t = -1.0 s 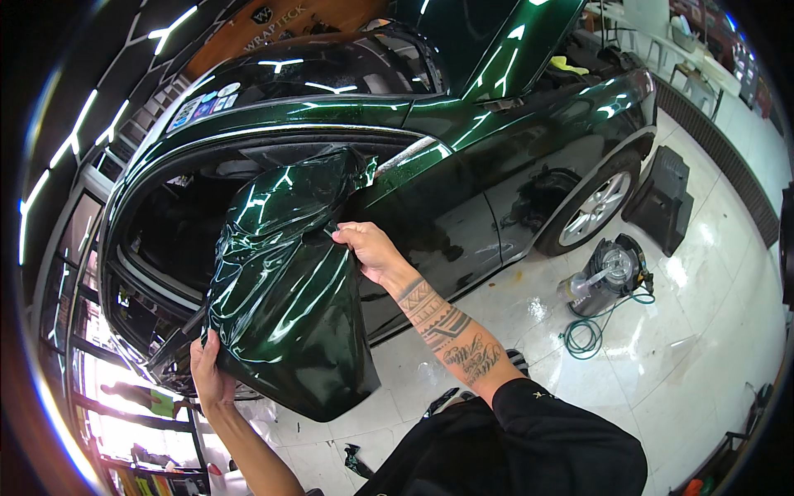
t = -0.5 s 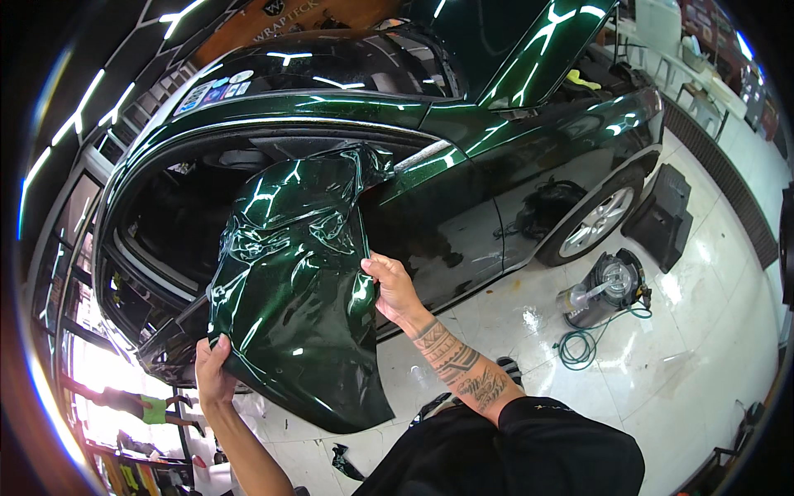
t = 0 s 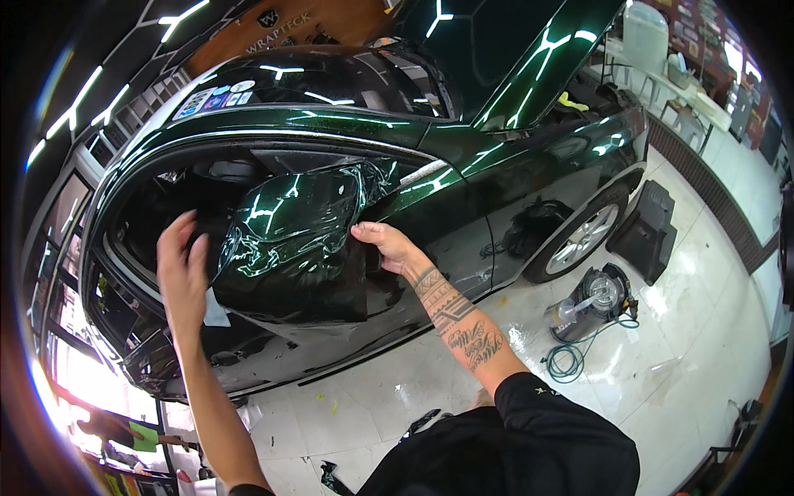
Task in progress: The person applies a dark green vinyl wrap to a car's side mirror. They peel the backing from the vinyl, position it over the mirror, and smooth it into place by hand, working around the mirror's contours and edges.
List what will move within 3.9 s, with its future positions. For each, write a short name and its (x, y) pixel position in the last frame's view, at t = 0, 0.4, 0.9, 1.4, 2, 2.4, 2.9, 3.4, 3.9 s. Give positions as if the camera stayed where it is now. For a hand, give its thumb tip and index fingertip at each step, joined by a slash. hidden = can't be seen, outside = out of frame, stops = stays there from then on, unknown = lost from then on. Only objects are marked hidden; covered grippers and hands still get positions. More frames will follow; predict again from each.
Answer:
dark green vinyl wrap sheet: (301, 242) (301, 239) (295, 243) (306, 250) (314, 247) (318, 258) (314, 250) (312, 269) (302, 279)
small black squeegee: hidden hidden hidden (395, 237) (407, 218) (406, 211) (407, 211) (404, 217) (356, 180)
left hand: (209, 244)/(198, 221) (347, 211)/(351, 190) (356, 220)/(356, 195) (414, 286)/(405, 276) (368, 246)/(373, 235) (382, 272)/(398, 267) (368, 253)/(373, 242) (388, 265)/(375, 271) (377, 260)/(363, 254)
right hand: (351, 226)/(347, 237) (352, 238)/(356, 250) (354, 234)/(349, 243) (388, 215)/(386, 226) (394, 201)/(393, 208) (389, 198)/(390, 206) (385, 199)/(392, 208) (390, 202)/(393, 212) (369, 191)/(341, 170)

